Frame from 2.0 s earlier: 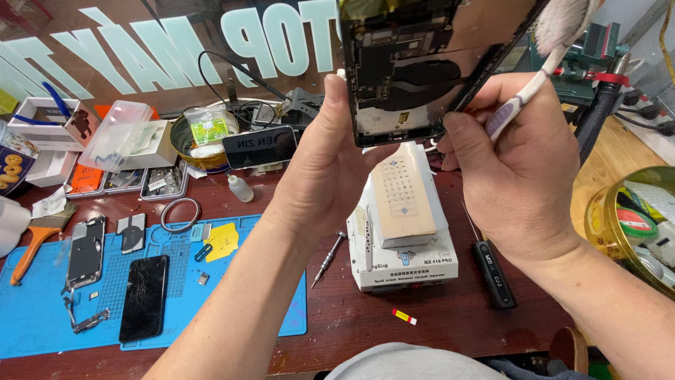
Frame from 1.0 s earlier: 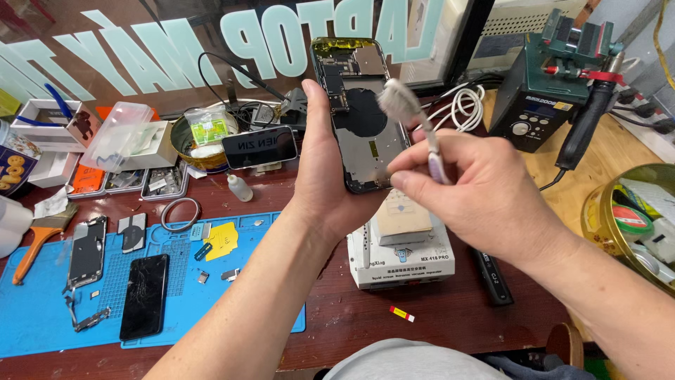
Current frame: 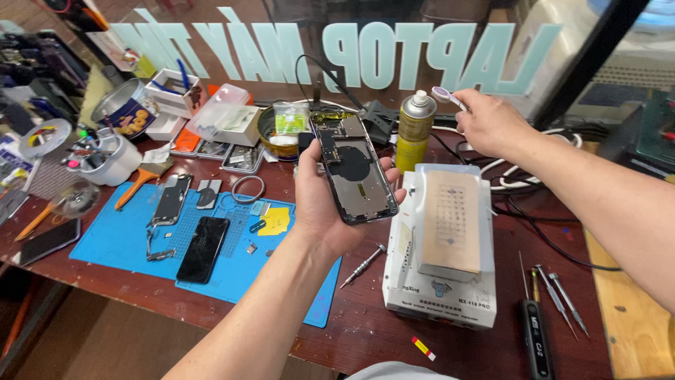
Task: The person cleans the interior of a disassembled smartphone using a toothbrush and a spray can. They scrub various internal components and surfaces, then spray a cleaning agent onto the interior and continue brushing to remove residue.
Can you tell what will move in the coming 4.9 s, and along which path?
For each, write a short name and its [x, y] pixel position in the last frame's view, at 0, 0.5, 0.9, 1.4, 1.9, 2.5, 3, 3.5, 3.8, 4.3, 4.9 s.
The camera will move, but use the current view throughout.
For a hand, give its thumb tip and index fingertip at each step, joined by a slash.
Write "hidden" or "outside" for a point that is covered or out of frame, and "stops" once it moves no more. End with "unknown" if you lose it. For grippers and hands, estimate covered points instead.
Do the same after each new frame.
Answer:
opened smartphone housing: [353, 167] [315, 124] [321, 124] [306, 108] [307, 97] [298, 98] [291, 101] [290, 104] [290, 110] [362, 174] [367, 181]
white and purple toothbrush: [456, 100] [419, 91] [410, 85] [405, 84] [348, 144] [302, 164] [287, 163] [358, 147] [413, 152] [367, 169] [373, 168]
left hand: [313, 140]/[375, 144] [265, 100]/[336, 99] [271, 101]/[342, 102] [259, 83]/[324, 86] [248, 70]/[329, 75] [241, 65]/[329, 72] [231, 78]/[321, 77] [222, 90]/[314, 75] [223, 96]/[316, 76] [311, 151]/[373, 141] [351, 173]/[382, 162]
right hand: [460, 116]/[452, 101] [438, 112]/[424, 92] [438, 107]/[424, 89] [437, 106]/[420, 81] [384, 182]/[363, 145] [398, 188]/[367, 145] [403, 194]/[367, 147] [423, 173]/[405, 127] [457, 166]/[451, 116] [401, 176]/[394, 154] [400, 172]/[398, 165]

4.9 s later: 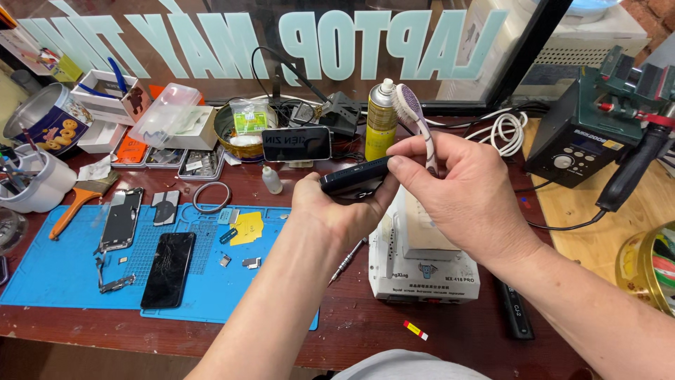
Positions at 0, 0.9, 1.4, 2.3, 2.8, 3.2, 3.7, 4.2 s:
opened smartphone housing: [356, 175] [313, 122] [317, 106] [268, 48] [292, 64] [284, 90] [264, 116] [217, 103]
white and purple toothbrush: [430, 156] [373, 70] [375, 71] [390, 81] [433, 188] [423, 192] [413, 180] [413, 180]
yellow spray can: [381, 121] [381, 121] [381, 121] [381, 121] [381, 121] [381, 121] [381, 121] [345, 45]
left hand: [335, 169]/[367, 155] [294, 122]/[322, 99] [261, 95]/[324, 79] [147, 17]/[283, 12] [187, 46]/[323, 35] [204, 74]/[315, 61] [205, 105]/[280, 92] [150, 93]/[234, 81]
right hand: [396, 162]/[392, 155] [393, 90]/[388, 72] [395, 93]/[387, 74] [399, 95]/[400, 84] [418, 179]/[429, 165] [413, 181]/[428, 173] [392, 122]/[404, 67] [352, 34]/[371, 3]

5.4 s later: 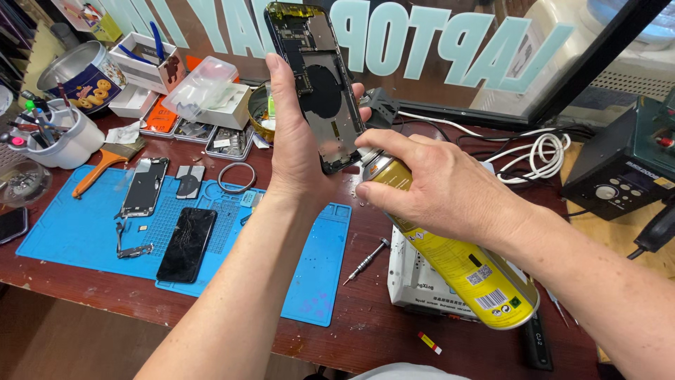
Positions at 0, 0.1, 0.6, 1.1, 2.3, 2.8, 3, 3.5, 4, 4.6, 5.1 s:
opened smartphone housing: [316, 89] [319, 89] [320, 91] [327, 89] [320, 99] [394, 97] [392, 101] [377, 114] [391, 161] [384, 156] [391, 158]
white and purple toothbrush: [470, 211] [470, 211] [470, 211] [470, 211] [470, 211] [525, 199] [500, 215] [550, 197] [548, 196] [559, 190] [557, 192]
yellow spray can: [448, 243] [450, 243] [446, 244] [456, 223] [448, 134] stops
left hand: [263, 56]/[337, 69] [266, 58]/[340, 71] [269, 60]/[345, 72] [274, 58]/[349, 74] [268, 69]/[342, 84] [348, 64]/[415, 84] [346, 65]/[418, 83] [312, 82]/[392, 73] [354, 151]/[394, 135] [365, 145]/[401, 126] [367, 150]/[402, 132]
right hand: [365, 194]/[359, 140] [366, 193]/[361, 142] [363, 200]/[359, 141] [377, 173]/[376, 110] [471, 129]/[491, 113] [503, 211]/[511, 205] [473, 228]/[469, 207] [495, 205]/[493, 181] [486, 197]/[479, 142] [499, 194]/[501, 139] [492, 201]/[483, 147]

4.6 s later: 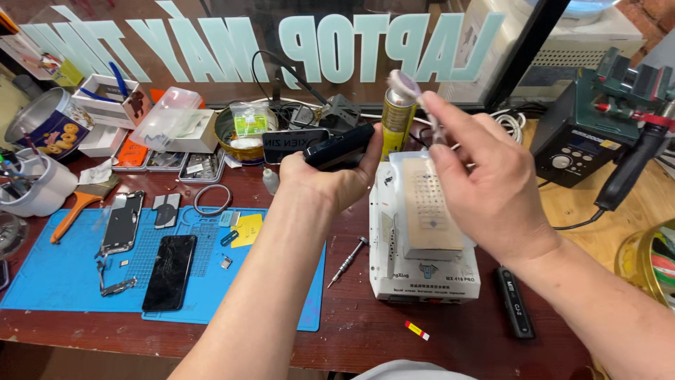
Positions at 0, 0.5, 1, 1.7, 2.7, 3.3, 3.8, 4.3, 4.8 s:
opened smartphone housing: [340, 148] [346, 149] [338, 152] [342, 152] [344, 157] [342, 149] [341, 152] [319, 104] [328, 75]
white and purple toothbrush: [437, 135] [441, 138] [396, 160] [446, 142] [426, 143] [428, 143] [416, 146] [462, 138] [424, 181]
left hand: [320, 140]/[349, 117] [323, 144]/[351, 122] [310, 138]/[332, 118] [320, 151]/[353, 131] [327, 148]/[355, 130] [330, 140]/[359, 120] [326, 140]/[353, 117] [265, 61]/[333, 74] [315, 45]/[362, 60]
right hand: [433, 161]/[422, 110] [430, 169]/[412, 121] [405, 171]/[373, 120] [434, 164]/[409, 118] [428, 168]/[406, 121] [430, 172]/[419, 117] [425, 165]/[398, 120] [468, 163]/[457, 112] [429, 206]/[408, 158]

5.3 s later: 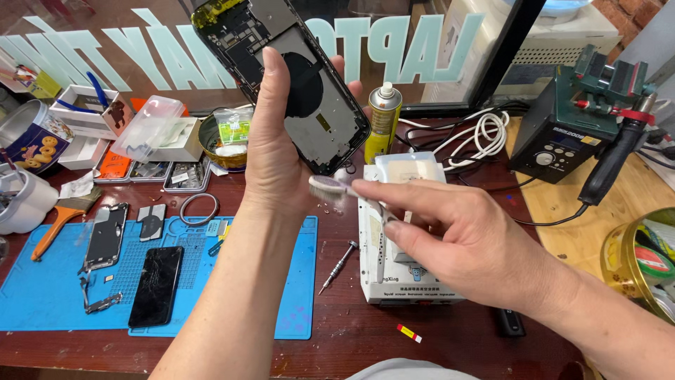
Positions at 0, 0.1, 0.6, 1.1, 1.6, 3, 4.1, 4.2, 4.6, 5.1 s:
opened smartphone housing: [287, 82] [285, 84] [287, 75] [279, 83] [273, 103] [292, 129] [293, 117] [296, 115] [294, 100] [306, 95]
white and purple toothbrush: [382, 211] [409, 172] [401, 168] [383, 183] [389, 171] [378, 211] [407, 186] [390, 211] [403, 201] [399, 191]
left hand: [264, 51]/[326, 62] [263, 53]/[317, 59] [283, 60]/[322, 49] [245, 58]/[318, 52] [218, 88]/[294, 73] [258, 109]/[308, 104] [268, 99]/[314, 98] [276, 96]/[321, 96] [304, 107]/[334, 94] [319, 109]/[345, 88]
right hand: [397, 216]/[367, 169] [401, 202]/[375, 152] [398, 199]/[369, 151] [389, 213]/[355, 172] [393, 200]/[359, 154] [394, 229]/[358, 190] [404, 207]/[376, 168] [403, 218]/[373, 179] [413, 228]/[390, 185] [401, 217]/[374, 175]

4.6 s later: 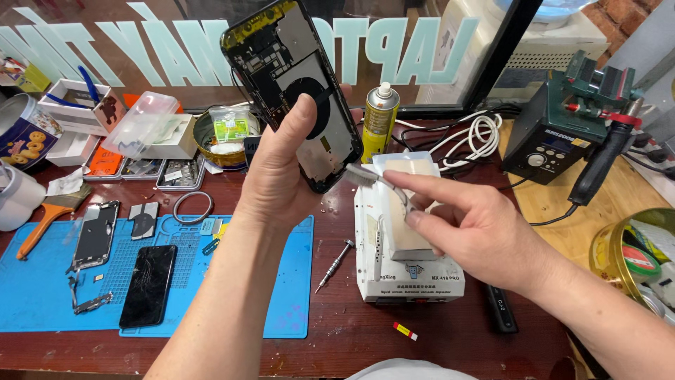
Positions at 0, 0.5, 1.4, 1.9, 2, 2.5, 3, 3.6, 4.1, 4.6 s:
opened smartphone housing: [295, 95] [308, 90] [297, 95] [298, 112] [297, 115] [304, 127] [310, 134] [330, 145] [378, 173] [384, 176]
white and purple toothbrush: [403, 198] [399, 188] [384, 220] [380, 224] [403, 185] [407, 189] [378, 231] [441, 167] [432, 128] [432, 131]
left hand: [306, 102]/[336, 90] [323, 103]/[347, 83] [295, 88]/[330, 77] [281, 90]/[333, 98] [279, 90]/[319, 99] [230, 97]/[318, 104] [234, 119]/[330, 110] [266, 123]/[349, 107] [312, 137]/[413, 139] [321, 138]/[419, 145]
right hand: [413, 225]/[390, 183] [401, 214]/[375, 172] [402, 220]/[373, 182] [399, 229]/[364, 190] [405, 217]/[373, 177] [418, 217]/[394, 168] [392, 249]/[355, 200] [447, 187]/[432, 137] [389, 150]/[404, 133] [390, 150]/[403, 155]

